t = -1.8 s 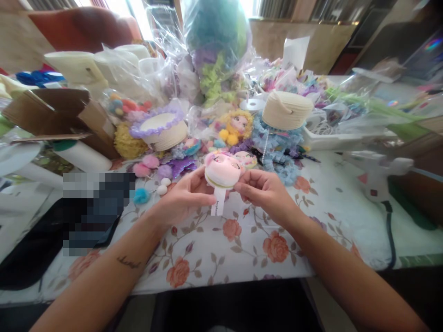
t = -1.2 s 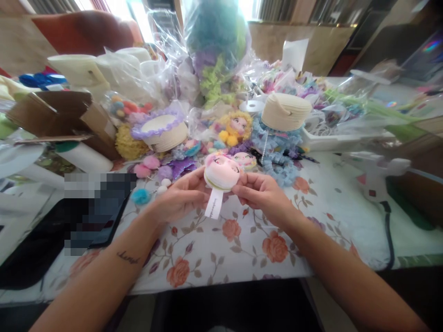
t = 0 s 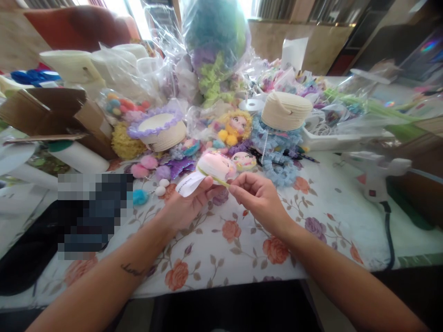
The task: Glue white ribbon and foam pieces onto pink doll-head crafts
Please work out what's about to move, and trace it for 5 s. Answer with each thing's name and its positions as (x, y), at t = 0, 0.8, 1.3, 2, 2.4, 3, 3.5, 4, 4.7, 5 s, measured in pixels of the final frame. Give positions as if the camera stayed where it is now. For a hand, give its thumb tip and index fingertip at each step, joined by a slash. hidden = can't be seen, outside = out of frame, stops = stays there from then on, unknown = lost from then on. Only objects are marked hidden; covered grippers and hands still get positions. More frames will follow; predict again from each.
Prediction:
pink doll head with white ribbon and backing: (215, 168) (219, 173) (220, 172) (217, 172) (214, 170) (214, 171) (200, 158) (187, 155) (195, 156) (199, 158)
light green pipe cleaner: (230, 186) (231, 191) (227, 190) (223, 189) (224, 193) (225, 191) (225, 184) (139, 192) (221, 166) (223, 167)
left hand: (214, 174)/(222, 163) (212, 172)/(223, 172) (221, 185)/(229, 171) (208, 175)/(215, 170) (201, 169)/(215, 166) (199, 167)/(212, 165) (186, 159)/(200, 153) (168, 155)/(197, 159) (181, 160)/(191, 154) (187, 163)/(196, 154)
right hand: (227, 186)/(234, 193) (225, 189)/(235, 193) (223, 187)/(234, 194) (224, 194)/(228, 200) (233, 199)/(228, 205) (233, 197)/(232, 207) (231, 200)/(230, 184) (232, 202)/(227, 198) (304, 152)/(299, 149) (298, 160)/(298, 155)

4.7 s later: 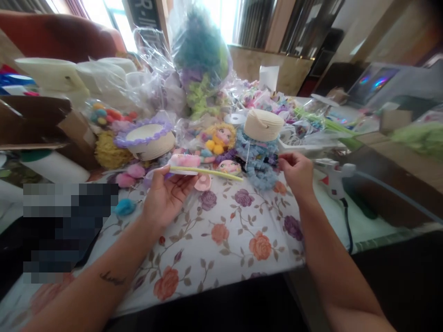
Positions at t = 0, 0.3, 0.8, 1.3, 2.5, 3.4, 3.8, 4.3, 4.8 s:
light green pipe cleaner: (209, 172) (211, 174) (210, 178) (212, 178) (207, 174) (216, 164) (214, 158) (225, 170) (216, 168)
black-handled scissors: hidden hidden (252, 169) (252, 169) (260, 187) (260, 204) (230, 205) (219, 199) (219, 199)
light blue fuzzy yarn loop: (262, 176) (262, 176) (262, 175) hidden (284, 177) stops
left hand: (170, 168)/(180, 162) (176, 170)/(185, 162) (177, 171)/(185, 165) (176, 169)/(184, 166) (173, 169)/(182, 165) (175, 168)/(185, 167) (175, 167)/(190, 164) (178, 165)/(188, 160) (181, 168)/(178, 168)
right hand: (279, 159)/(275, 157) (276, 166)/(276, 162) (252, 173)/(255, 161) (275, 166)/(268, 161) (279, 207)/(280, 212) (267, 216)/(273, 218) (232, 219)/(242, 217) (218, 212)/(233, 214) (215, 212)/(234, 214)

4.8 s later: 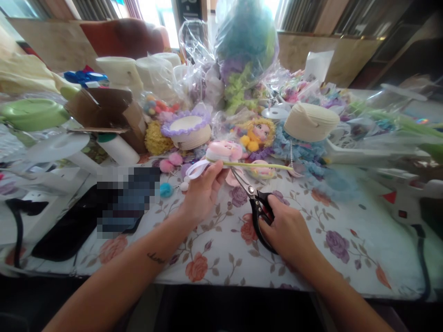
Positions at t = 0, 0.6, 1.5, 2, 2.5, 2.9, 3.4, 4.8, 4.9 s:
pink doll head with white ribbon and backing: (224, 152) (221, 154) (215, 155) (212, 155) (205, 152) (195, 141) (231, 159) (239, 168) (240, 167)
light green pipe cleaner: (256, 165) (254, 165) (245, 161) (245, 162) (248, 159) (248, 159) hidden hidden hidden
black-handled scissors: (255, 197) (252, 198) (251, 195) (253, 194) (252, 185) (247, 199) (257, 194) (300, 204) (300, 204)
left hand: (221, 161)/(219, 161) (223, 164)/(218, 156) (221, 162)/(214, 161) (217, 161)/(211, 160) (212, 157)/(202, 154) (199, 145)/(194, 147) (225, 160)/(231, 159) (247, 190)/(243, 166) (248, 195)/(245, 166)
right hand: (249, 211)/(269, 217) (248, 211)/(267, 220) (239, 202)/(265, 212) (236, 197)/(264, 211) (238, 193)/(262, 209) (250, 211)/(266, 214) (265, 193)/(261, 181) (247, 183)/(251, 178) (251, 181)/(254, 176)

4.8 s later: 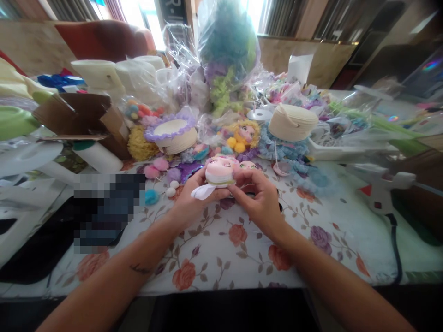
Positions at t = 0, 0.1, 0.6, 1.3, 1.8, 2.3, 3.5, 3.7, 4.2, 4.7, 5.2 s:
white hot glue gun: (382, 185) (382, 185) (382, 185) (382, 185) (382, 185) (382, 180) (270, 205) (268, 206) (271, 205) (272, 205) (279, 207)
left hand: (231, 193)/(227, 169) (231, 198)/(229, 168) (227, 185)/(228, 167) (230, 187)/(225, 166) (229, 185)/(227, 169) (225, 188)/(224, 165) (221, 188)/(226, 166) (223, 190)/(228, 168) (222, 190)/(227, 170) (220, 189)/(226, 168) (222, 183)/(223, 168)
right hand: (231, 185)/(235, 181) (234, 183)/(237, 179) (232, 186)/(236, 183) (233, 190)/(240, 199) (339, 186)/(345, 179) (362, 189)/(373, 196) (257, 218)/(263, 231) (255, 222)/(260, 227) (259, 218)/(266, 235) (260, 216)/(264, 232) (274, 216)/(272, 219)

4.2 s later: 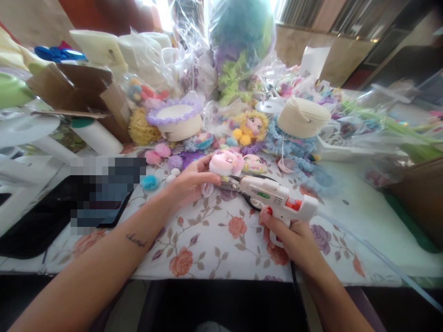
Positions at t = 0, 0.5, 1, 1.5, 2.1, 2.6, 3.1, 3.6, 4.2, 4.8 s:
pink doll head with white ribbon and backing: (226, 163) (226, 163) (223, 161) (227, 163) (229, 164) (231, 167) (236, 170) (240, 179) (242, 182) (242, 182)
white hot glue gun: (278, 199) (280, 199) (285, 202) (394, 187) stops
left hand: (226, 180)/(232, 161) (224, 179)/(231, 159) (227, 173)/(228, 158) (230, 175)/(230, 161) (231, 176)/(231, 162) (230, 180)/(231, 162) (233, 181)/(230, 160) (238, 183)/(238, 167) (241, 186)/(240, 174) (241, 188)/(242, 174)
right hand: (261, 211)/(267, 229) (263, 210)/(265, 226) (278, 211)/(275, 214) (371, 189)/(371, 194) (342, 192)/(344, 186) (236, 187)/(237, 163) (241, 187)/(249, 169) (242, 187)/(240, 166) (239, 190)/(236, 167) (241, 193)/(236, 167)

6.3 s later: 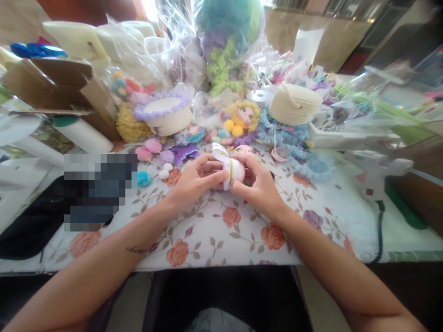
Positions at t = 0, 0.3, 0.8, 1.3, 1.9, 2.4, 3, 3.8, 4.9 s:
pink doll head with white ribbon and backing: (233, 172) (234, 173) (232, 174) (237, 167) (234, 170) (233, 169) (231, 170) (233, 170) (240, 163)
left hand: (231, 173)/(228, 162) (233, 182)/(231, 163) (228, 184)/(233, 168) (231, 184)/(232, 158) (229, 181)/(232, 159) (226, 182)/(232, 159) (224, 180)/(231, 160) (228, 186)/(235, 159) (235, 173)/(232, 153)
right hand: (231, 183)/(227, 160) (230, 185)/(228, 157) (229, 185)/(224, 158) (238, 176)/(236, 154) (231, 180)/(237, 159) (230, 180)/(239, 161) (229, 175)/(240, 165) (234, 175)/(241, 161) (244, 166)/(248, 149)

